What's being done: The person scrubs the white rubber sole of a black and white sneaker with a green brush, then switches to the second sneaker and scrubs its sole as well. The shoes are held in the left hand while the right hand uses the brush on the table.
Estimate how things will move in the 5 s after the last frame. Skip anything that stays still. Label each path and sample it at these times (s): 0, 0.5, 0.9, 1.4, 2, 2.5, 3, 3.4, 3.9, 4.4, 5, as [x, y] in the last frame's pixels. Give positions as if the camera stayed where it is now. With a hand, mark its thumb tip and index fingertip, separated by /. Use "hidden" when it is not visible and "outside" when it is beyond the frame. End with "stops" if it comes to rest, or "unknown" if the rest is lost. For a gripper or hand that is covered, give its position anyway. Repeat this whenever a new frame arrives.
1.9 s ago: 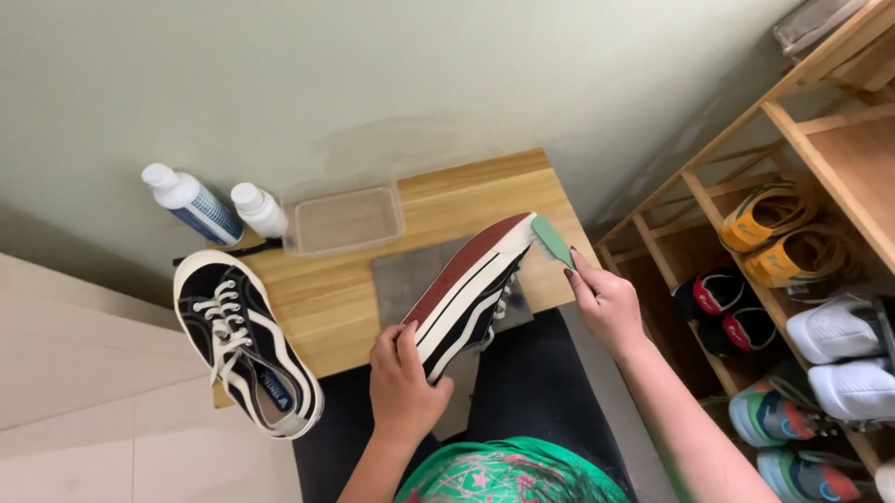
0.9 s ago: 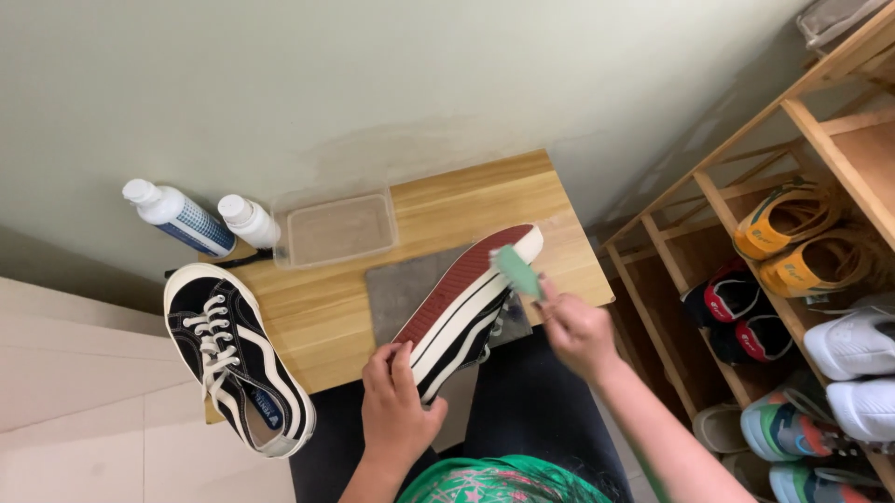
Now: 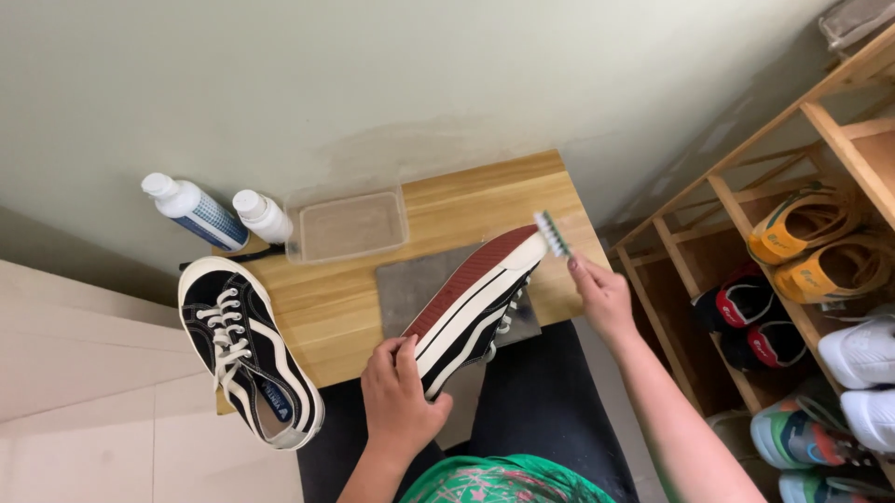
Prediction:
green scrub brush: [558, 243] [550, 260] [577, 247] [538, 269] [554, 245] [553, 236] [557, 229] [559, 229] [556, 228] [557, 235] [549, 227]
right hand: [573, 264]/[560, 257] [559, 286]/[553, 284] [587, 269]/[590, 251] [551, 291]/[561, 311] [567, 265]/[557, 285] [569, 257]/[564, 243] [571, 247]/[557, 244] [576, 241]/[561, 241] [572, 245]/[556, 240] [573, 255]/[559, 268] [562, 246]/[553, 234]

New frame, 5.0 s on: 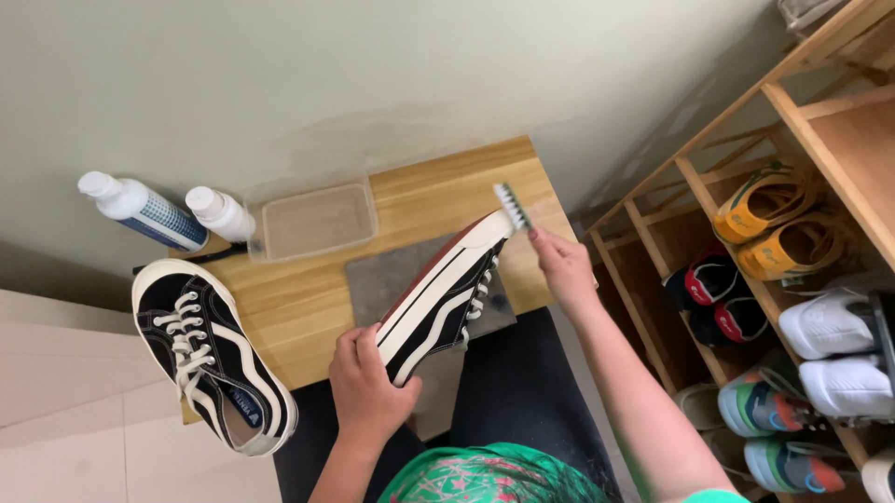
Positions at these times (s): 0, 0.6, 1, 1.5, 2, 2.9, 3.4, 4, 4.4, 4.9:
green scrub brush: [520, 217] [493, 265] [520, 255] [542, 238] [533, 245] [528, 246] [508, 271] [514, 266] [522, 250] [511, 263]
right hand: [533, 235]/[525, 223] [509, 285]/[508, 268] [533, 281]/[531, 265] [552, 265]/[546, 259] [546, 266]/[535, 279] [543, 270]/[537, 249] [524, 296]/[522, 271] [531, 289]/[531, 267] [535, 276]/[532, 257] [524, 290]/[517, 283]

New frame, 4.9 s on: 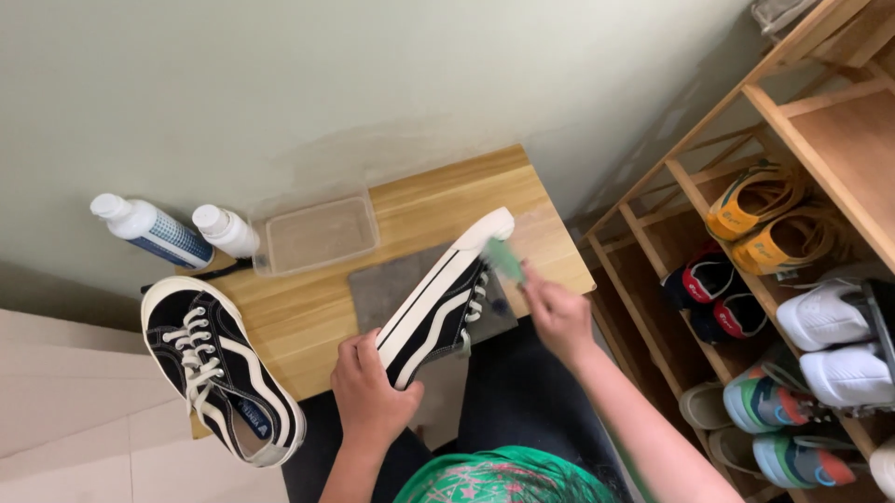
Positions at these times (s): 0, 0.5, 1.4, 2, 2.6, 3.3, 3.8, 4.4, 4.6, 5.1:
black and white sneaker: [441, 299] [440, 297] [433, 287] [434, 288] [433, 288] [434, 291] [432, 289] [429, 287] stops
green scrub brush: [509, 265] [508, 256] [507, 228] [502, 238] [490, 238] [510, 230] [500, 237] [499, 223] [495, 224] [487, 242]
right hand: [523, 290]/[516, 285] [519, 284]/[514, 268] [514, 252]/[516, 234] [508, 263]/[504, 247] [493, 263]/[481, 256] [515, 251]/[512, 234] [504, 256]/[503, 243] [501, 245]/[503, 227] [498, 249]/[501, 230] [484, 262]/[484, 240]

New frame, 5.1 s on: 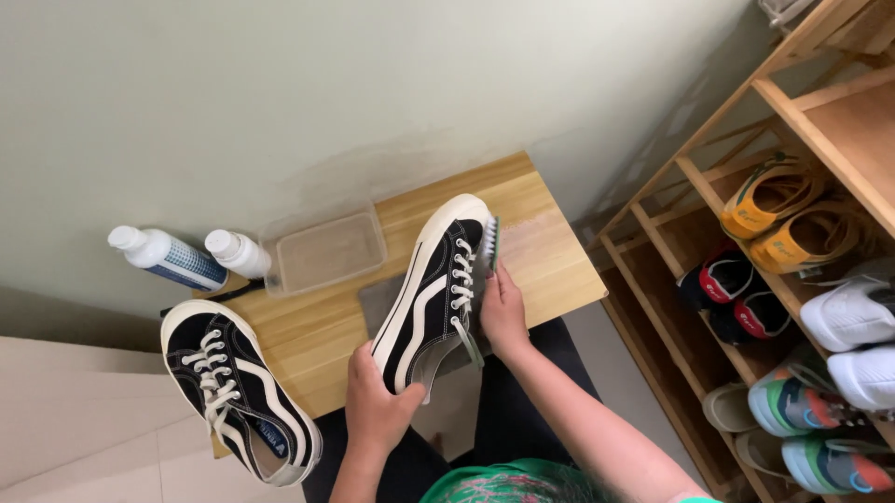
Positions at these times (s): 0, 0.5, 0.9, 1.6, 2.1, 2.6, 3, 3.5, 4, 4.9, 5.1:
black and white sneaker: [435, 296] [437, 297] [437, 297] [436, 298] [437, 296] [447, 307] [451, 309] stops
green scrub brush: [494, 253] [496, 234] [497, 259] [502, 275] [507, 276] [492, 264] [487, 283] [491, 266] [517, 253] [496, 244] [491, 245]
left hand: [417, 387]/[376, 345] [422, 389]/[379, 345] [418, 388]/[377, 344] [416, 386]/[382, 344] [420, 385]/[380, 342] [436, 396]/[389, 348] [439, 398]/[393, 350] stops
right hand: [491, 274]/[491, 251] [495, 258]/[490, 235] [498, 279]/[489, 259] [509, 290]/[491, 287] [518, 295]/[507, 289] [513, 285]/[508, 262] [511, 305]/[500, 279] [510, 296]/[504, 274] [536, 278]/[532, 263] [514, 271]/[509, 255] [511, 272]/[507, 253]

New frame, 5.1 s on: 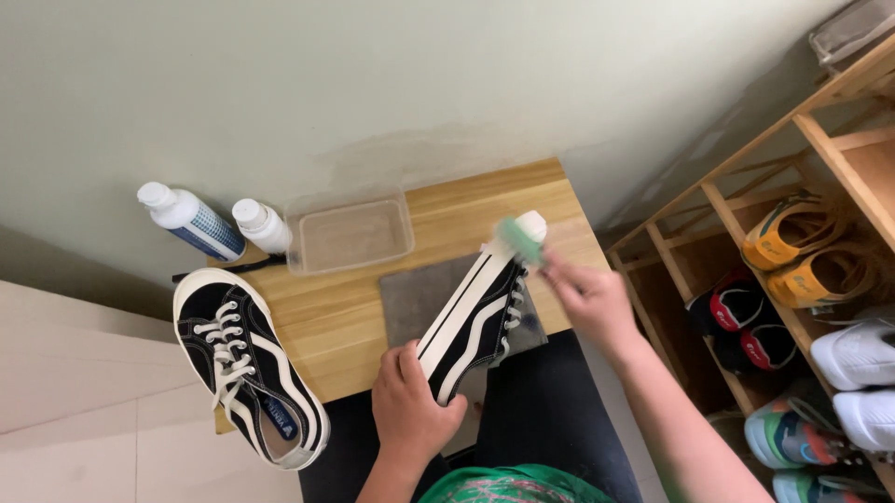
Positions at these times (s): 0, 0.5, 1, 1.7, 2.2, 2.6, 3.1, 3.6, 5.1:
green scrub brush: [526, 247] [539, 234] [540, 241] [543, 239] [554, 245] [523, 254] [534, 246] [535, 242] [530, 262]
right hand: [544, 277]/[542, 257] [556, 265]/[554, 245] [553, 266]/[551, 257] [554, 270]/[555, 242] [566, 275]/[564, 252] [540, 289]/[528, 285] [547, 278]/[540, 257] [549, 270]/[548, 248] [548, 289]/[541, 268]

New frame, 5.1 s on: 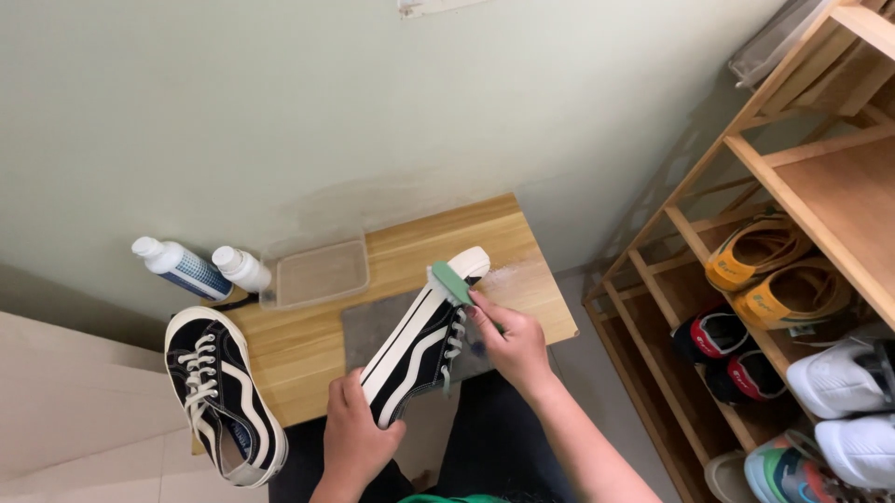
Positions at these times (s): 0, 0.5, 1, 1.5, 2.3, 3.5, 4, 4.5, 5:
green scrub brush: [457, 289] [421, 308] [446, 294] [482, 262] [504, 271] [476, 292] [499, 275] [496, 280] [482, 289]
right hand: [472, 313]/[471, 295] [440, 328]/[430, 306] [466, 314]/[459, 292] [498, 282]/[497, 267] [513, 290]/[517, 278] [496, 320]/[487, 299] [513, 295]/[515, 281] [514, 312]/[509, 291] [494, 309]/[494, 291]

